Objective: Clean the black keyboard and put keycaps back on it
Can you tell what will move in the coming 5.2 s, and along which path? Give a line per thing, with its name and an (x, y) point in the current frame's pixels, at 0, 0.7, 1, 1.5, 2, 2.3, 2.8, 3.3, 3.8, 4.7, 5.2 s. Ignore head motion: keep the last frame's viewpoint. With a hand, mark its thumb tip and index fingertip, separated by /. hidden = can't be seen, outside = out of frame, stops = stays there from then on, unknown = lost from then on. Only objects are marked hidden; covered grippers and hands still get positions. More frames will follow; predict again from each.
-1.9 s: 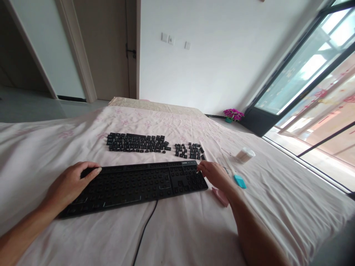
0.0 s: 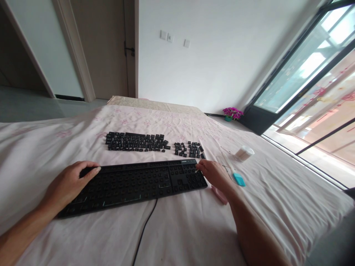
cotton swab: (197, 171) (198, 168) (191, 173) (186, 168) (180, 169) (177, 172) (183, 167) (171, 160) (181, 160) (176, 161) (177, 161)
right hand: (198, 165)/(201, 170) (198, 164)/(202, 170) (192, 166)/(194, 172) (189, 164)/(190, 170) (181, 164)/(183, 170) (179, 167)/(181, 173) (186, 161)/(186, 166) (173, 156)/(174, 160) (181, 154)/(183, 159) (178, 156)/(181, 161) (178, 156)/(181, 162)

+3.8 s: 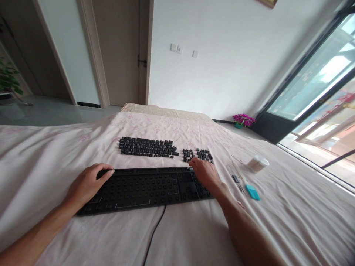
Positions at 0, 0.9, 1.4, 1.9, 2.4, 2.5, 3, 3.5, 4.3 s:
cotton swab: (190, 168) (185, 168) (186, 168) (196, 167) (195, 159) (191, 157) (187, 164) (174, 166) (169, 167)
left hand: (113, 171)/(111, 170) (113, 171)/(111, 170) (113, 171)/(111, 169) (112, 171)/(111, 169) (124, 169)/(123, 170) (125, 167)/(123, 170) (121, 167)/(121, 170) stops
right hand: (190, 162)/(192, 166) (187, 163)/(189, 168) (187, 163)/(189, 169) (199, 156)/(195, 163) (198, 158)/(194, 160) (195, 160)/(190, 158) (188, 161)/(183, 165) (177, 160)/(172, 166) (172, 161)/(170, 167)

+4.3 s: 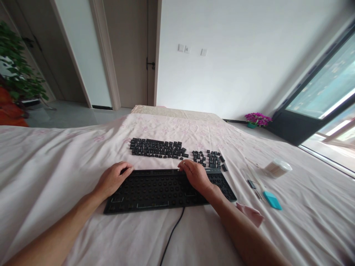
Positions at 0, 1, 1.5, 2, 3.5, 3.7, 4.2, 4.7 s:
cotton swab: (180, 169) (191, 168) (189, 170) (180, 171) (174, 180) (175, 184) (176, 186) (169, 181)
right hand: (183, 164)/(180, 169) (195, 162)/(192, 166) (193, 162)/(190, 168) (185, 166)/(182, 172) (179, 174)/(175, 180) (178, 178)/(175, 185) (178, 179)/(176, 186) (174, 178)/(169, 182)

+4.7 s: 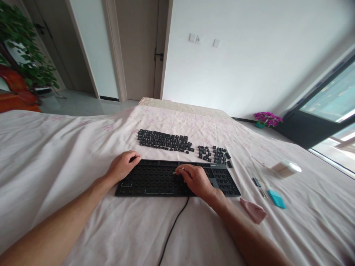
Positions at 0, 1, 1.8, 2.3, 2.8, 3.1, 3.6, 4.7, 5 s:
cotton swab: (176, 172) (173, 170) (167, 170) (170, 183) (165, 166) (165, 170) (159, 167) (163, 185) (158, 177)
right hand: (181, 169)/(176, 173) (177, 168)/(172, 170) (172, 172)/(166, 172) (173, 176)/(170, 183) (170, 166)/(164, 168) (167, 165)/(164, 170) (162, 166)/(158, 168) (165, 178)/(163, 186) (162, 172)/(158, 178)

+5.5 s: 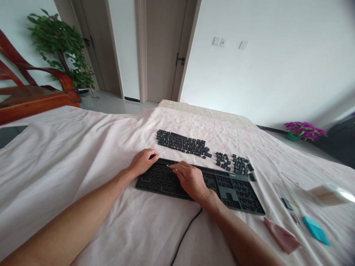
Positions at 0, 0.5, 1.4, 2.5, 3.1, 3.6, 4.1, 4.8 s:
cotton swab: (170, 166) (174, 176) (171, 180) (168, 173) (168, 176) (172, 187) (165, 169) (161, 164)
left hand: (158, 156)/(159, 158) (158, 156)/(158, 159) (157, 156)/(158, 158) (157, 156)/(158, 158) (157, 156)/(158, 159) (158, 156)/(158, 159) (154, 150)/(156, 157) (154, 152)/(154, 158)
right hand: (175, 169)/(170, 168) (178, 172)/(174, 176) (176, 176)/(171, 180) (173, 174)/(169, 175) (173, 178)/(168, 179) (175, 182)/(172, 189) (170, 173)/(164, 172) (165, 166)/(160, 165)

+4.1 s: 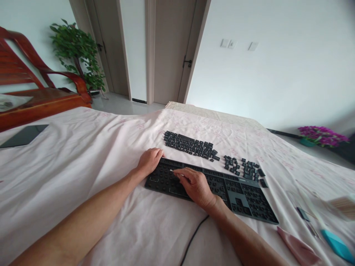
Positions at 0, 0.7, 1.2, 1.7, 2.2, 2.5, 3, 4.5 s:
cotton swab: (174, 171) (170, 166) (169, 169) (171, 179) (171, 175) (180, 164) (153, 158) (160, 166)
left hand: (162, 151)/(164, 158) (162, 153)/(162, 159) (163, 154)/(162, 159) (162, 154)/(162, 159) (163, 148)/(166, 153) (177, 161)/(177, 163) (150, 157)/(149, 159) (156, 164)/(155, 168)
right hand: (179, 175)/(173, 173) (174, 168)/(168, 166) (173, 170)/(168, 170) (176, 176)/(172, 180) (176, 173)/(171, 174) (183, 163)/(178, 163) (180, 171)/(177, 161) (182, 171)/(177, 165)

